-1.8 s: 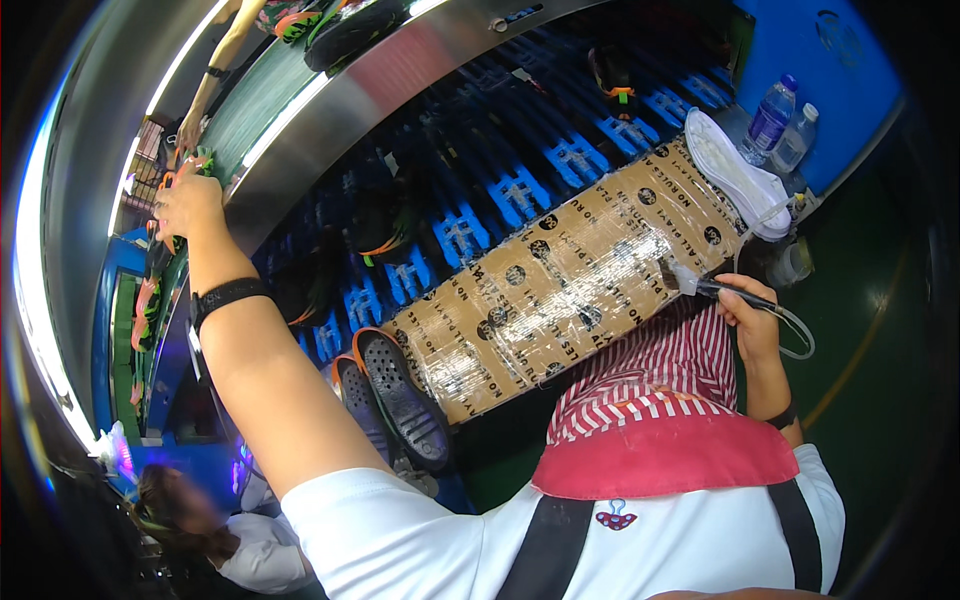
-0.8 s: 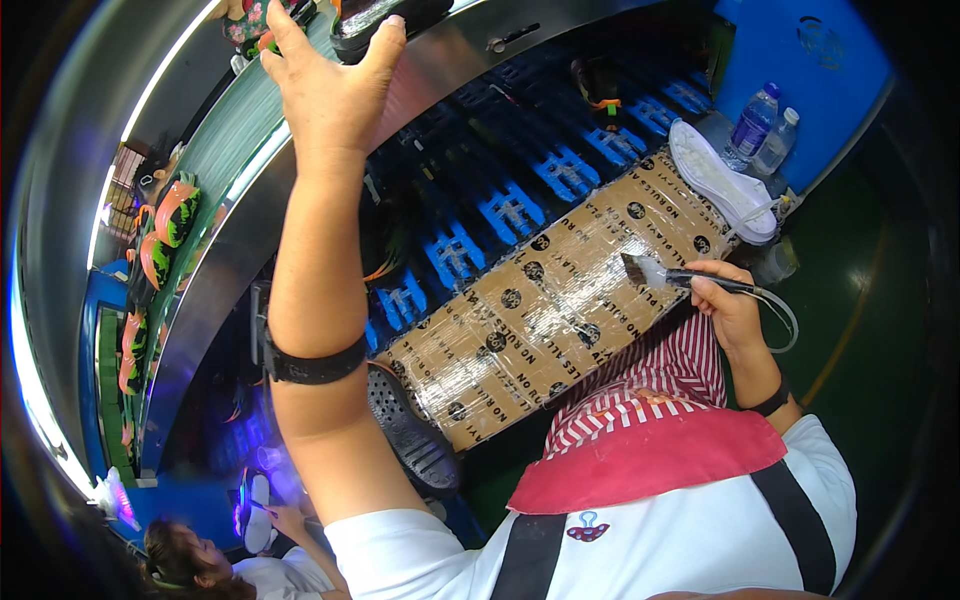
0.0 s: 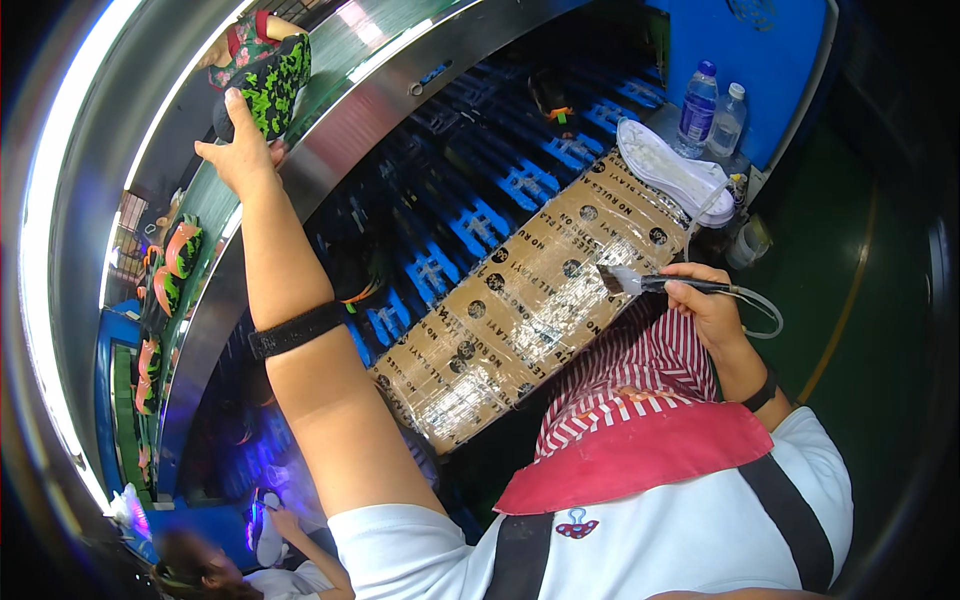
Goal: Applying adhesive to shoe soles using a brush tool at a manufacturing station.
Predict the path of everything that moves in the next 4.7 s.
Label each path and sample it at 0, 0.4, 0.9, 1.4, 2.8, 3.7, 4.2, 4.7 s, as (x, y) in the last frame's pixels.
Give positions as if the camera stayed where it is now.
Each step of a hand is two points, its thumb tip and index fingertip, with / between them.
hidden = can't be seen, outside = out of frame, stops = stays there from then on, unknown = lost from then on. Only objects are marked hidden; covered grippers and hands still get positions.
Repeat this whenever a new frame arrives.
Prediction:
glue brush with feed tube: (657, 282) (663, 285) (666, 285) (633, 286) (540, 291) (567, 290) (611, 284) (623, 295)
black sole with orange heel: (267, 90) (289, 71) (233, 149) (161, 278) hidden hidden hidden hidden
black sole with orange heel: hidden hidden hidden hidden hidden (195, 314) (282, 336) (390, 326)
left hand: (241, 87)/(206, 146) (313, 55)/(238, 96) (215, 165)/(172, 208) (169, 281)/(139, 284) (167, 269)/(143, 260) (191, 368)/(198, 310) (296, 376)/(313, 317) (393, 372)/(432, 315)
right hand: (670, 285)/(664, 273) (672, 287)/(666, 276) (671, 287)/(665, 276) (644, 286)/(639, 274) (548, 293)/(548, 279) (577, 292)/(573, 278) (620, 288)/(614, 273) (638, 296)/(629, 281)

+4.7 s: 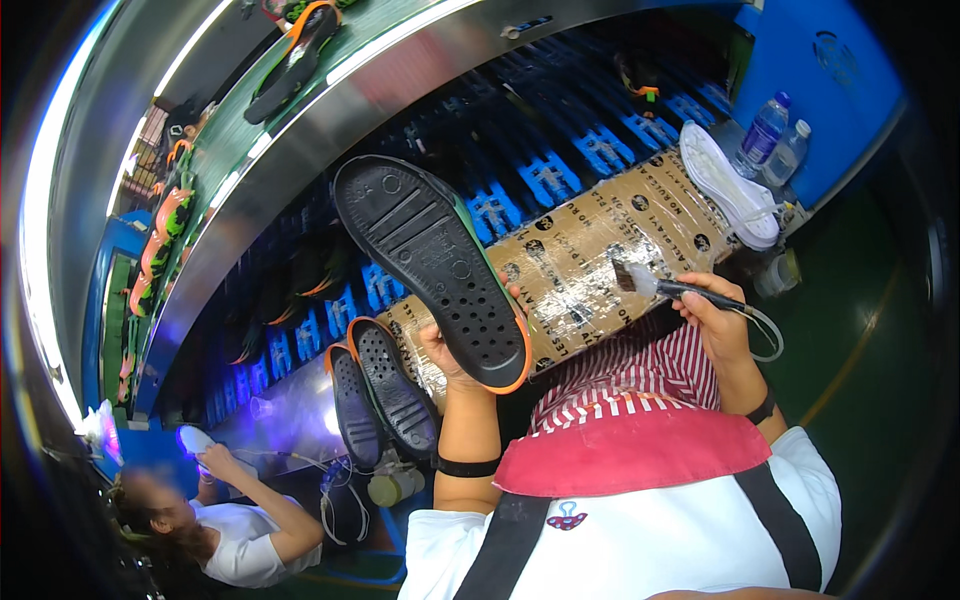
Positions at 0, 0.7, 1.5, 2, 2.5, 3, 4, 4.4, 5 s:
glue brush with feed tube: (672, 289) (635, 273) (624, 297) (620, 308) (597, 348) (600, 370) (610, 373) (607, 370) (617, 385)
black sole with orange heel: (432, 270) (586, 289) (572, 281) (567, 273) (540, 258) (507, 257) (546, 242) (631, 276) (618, 307)
left hand: (426, 319)/(478, 267) (564, 320)/(605, 301) (558, 315)/(602, 301) (546, 312)/(591, 297) (524, 305)/(578, 278) (498, 296)/(546, 258) (509, 294)/(549, 266) (574, 286)/(595, 281) (587, 297)/(596, 307)
right hand: (687, 294)/(679, 277) (633, 286)/(637, 265) (622, 318)/(626, 298) (616, 328)/(620, 308) (601, 362)/(600, 344) (605, 382)/(599, 367) (611, 393)/(599, 374) (610, 387)/(598, 368) (617, 397)/(605, 381)

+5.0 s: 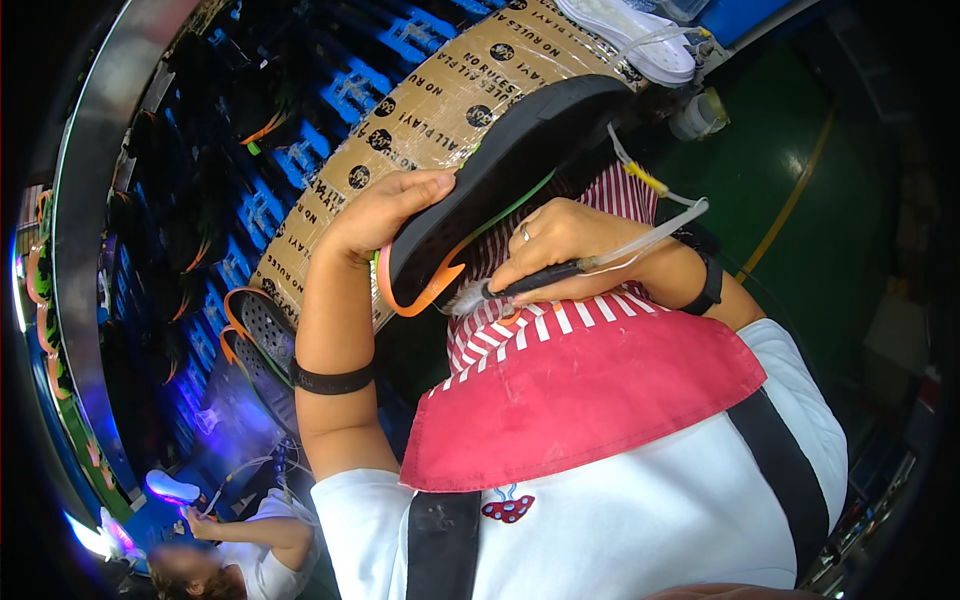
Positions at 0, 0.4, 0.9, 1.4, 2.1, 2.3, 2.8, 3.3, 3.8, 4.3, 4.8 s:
glue brush with feed tube: (513, 285) (510, 277) (522, 192) (525, 173) (474, 115) (455, 141) (444, 159) (437, 182) (468, 177) (475, 188) (474, 230)
black sole with orange heel: (495, 180) (486, 180) (316, 148) (420, 205) hidden hidden hidden hidden hidden hidden hidden
left hand: (447, 178)/(468, 186) (436, 177)/(459, 188) (329, 199)/(343, 158) (367, 246)/(431, 200) unknown
right hand: (519, 300)/(495, 284) (517, 292)/(491, 277) (535, 211)/(516, 187) (531, 186)/(513, 161) (460, 121)/(471, 114) (446, 150)/(451, 137) (441, 162)/(446, 143) (447, 189)/(450, 172) (459, 194)/(455, 172) (466, 218)/(455, 190) (470, 246)/(458, 222)

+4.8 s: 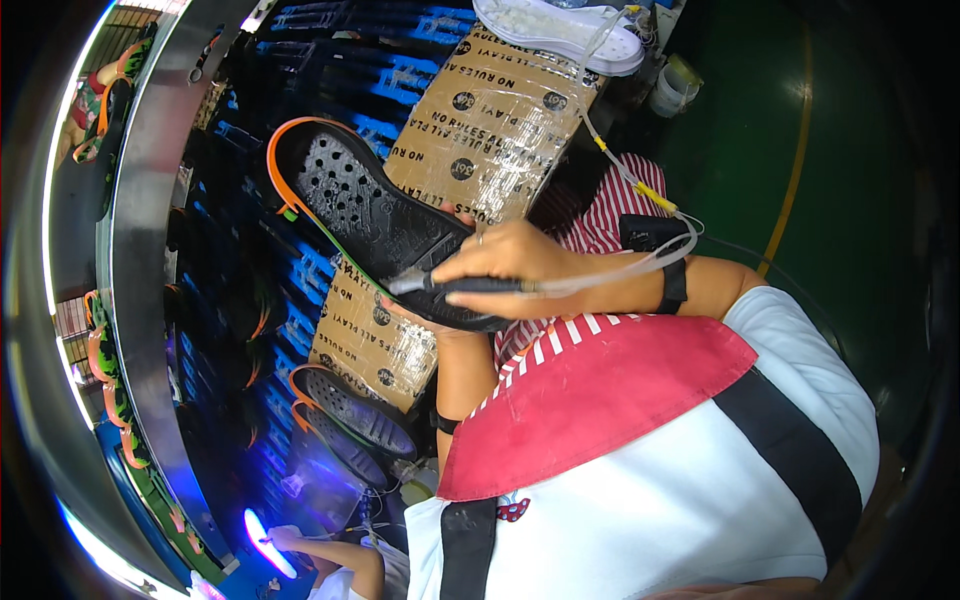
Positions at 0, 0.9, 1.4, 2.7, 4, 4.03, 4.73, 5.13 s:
glue brush with feed tube: (458, 283) (493, 333) (488, 322) (500, 329) (501, 210) (501, 209) (504, 208) (510, 211)
black sole with orange heel: hidden (338, 235) (364, 214) (475, 269) (413, 281) (414, 279) (96, 272) (91, 243)
right hand: (458, 298)/(442, 280) (501, 348)/(473, 332) (505, 337)/(476, 323) (522, 346)/(498, 337) (511, 217)/(501, 198) (512, 215)/(503, 196) (518, 212)/(509, 196) (521, 213)/(512, 197)

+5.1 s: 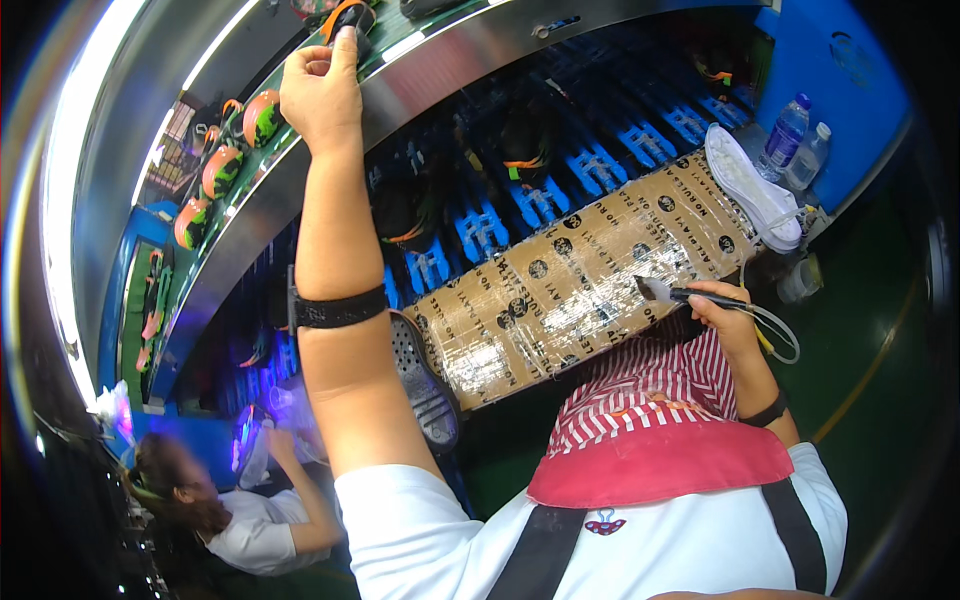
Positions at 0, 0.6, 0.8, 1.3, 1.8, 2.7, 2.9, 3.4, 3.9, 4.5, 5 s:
glue brush with feed tube: (686, 295) (678, 302) (674, 302) (648, 293) (622, 287) (630, 301) (642, 300) (657, 304) (642, 307) (612, 310) (619, 311)
black sole with orange heel: (423, 382) (423, 382) (423, 382) (423, 382) (423, 382) (383, 381) (332, 356) (248, 136) (265, 114) stops
black sole with orange heel: (264, 117) (249, 121) (246, 127) (203, 190) hidden hidden hidden hidden hidden hidden hidden
left hand: (351, 34)/(331, 56) (284, 98)/(274, 81) (262, 124)/(259, 110) (201, 198)/(192, 193) (231, 364)/(200, 334) (385, 436)/(350, 429) (297, 455)/(268, 416) (234, 174)/(211, 197) (269, 147)/(199, 163) (239, 124)/(193, 150) (417, 33)/(329, 14)
right hand: (694, 300)/(690, 287) (684, 310)/(682, 297) (681, 307)/(680, 295) (654, 301)/(654, 288) (633, 294)/(631, 279) (641, 308)/(635, 290) (653, 306)/(648, 289) (668, 312)/(663, 296) (647, 316)/(643, 301) (619, 318)/(616, 304) (620, 319)/(619, 305)

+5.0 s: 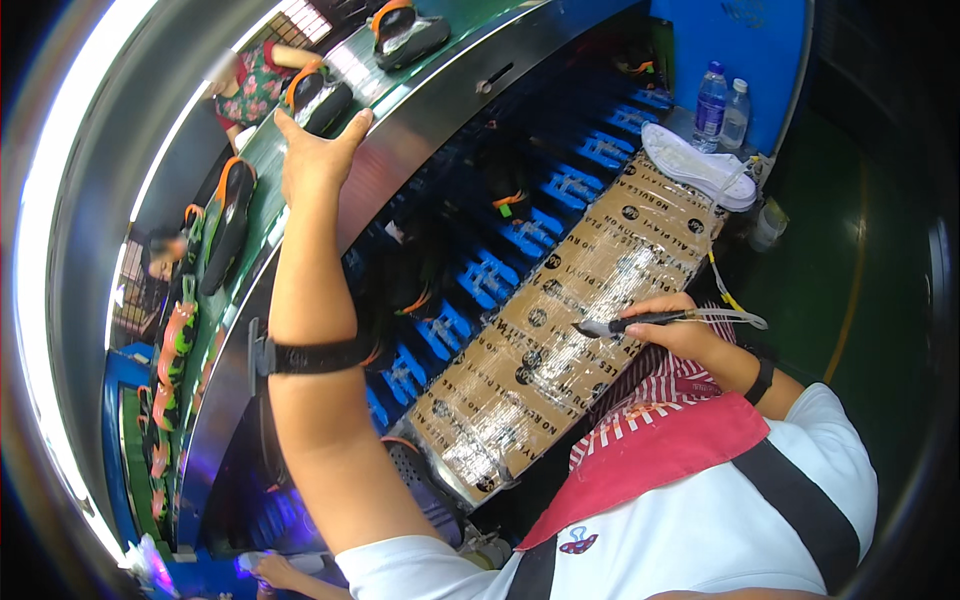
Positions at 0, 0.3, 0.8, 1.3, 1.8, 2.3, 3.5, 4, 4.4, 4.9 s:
glue brush with feed tube: (627, 324) (656, 318) (662, 321) (645, 312) (602, 320) (612, 311) (644, 280) (647, 302) (641, 284) (641, 295)
black sole with orange heel: (319, 102) (312, 88) (286, 120) hidden hidden hidden hidden hidden hidden hidden
black sole with orange heel: hidden hidden hidden (176, 322) (172, 324) (165, 334) (479, 382) (554, 345) (585, 327) (595, 328)
left hand: (363, 117)/(269, 113) (333, 93)/(249, 124) (291, 119)/(229, 157) (178, 315)/(148, 319) (178, 326)/(160, 326) (156, 340)/(142, 342) (463, 390)/(496, 356) (541, 359)/(587, 327) (563, 345)/(617, 313) (579, 350)/(614, 324)
right hand: (632, 331)/(625, 319) (663, 326)/(656, 313) (666, 329)/(658, 316) (654, 317)/(646, 306) (611, 325)/(606, 312) (620, 314)/(614, 303) (657, 278)/(646, 268) (656, 308)/(643, 296) (643, 296)/(632, 282) (641, 304)/(633, 286)

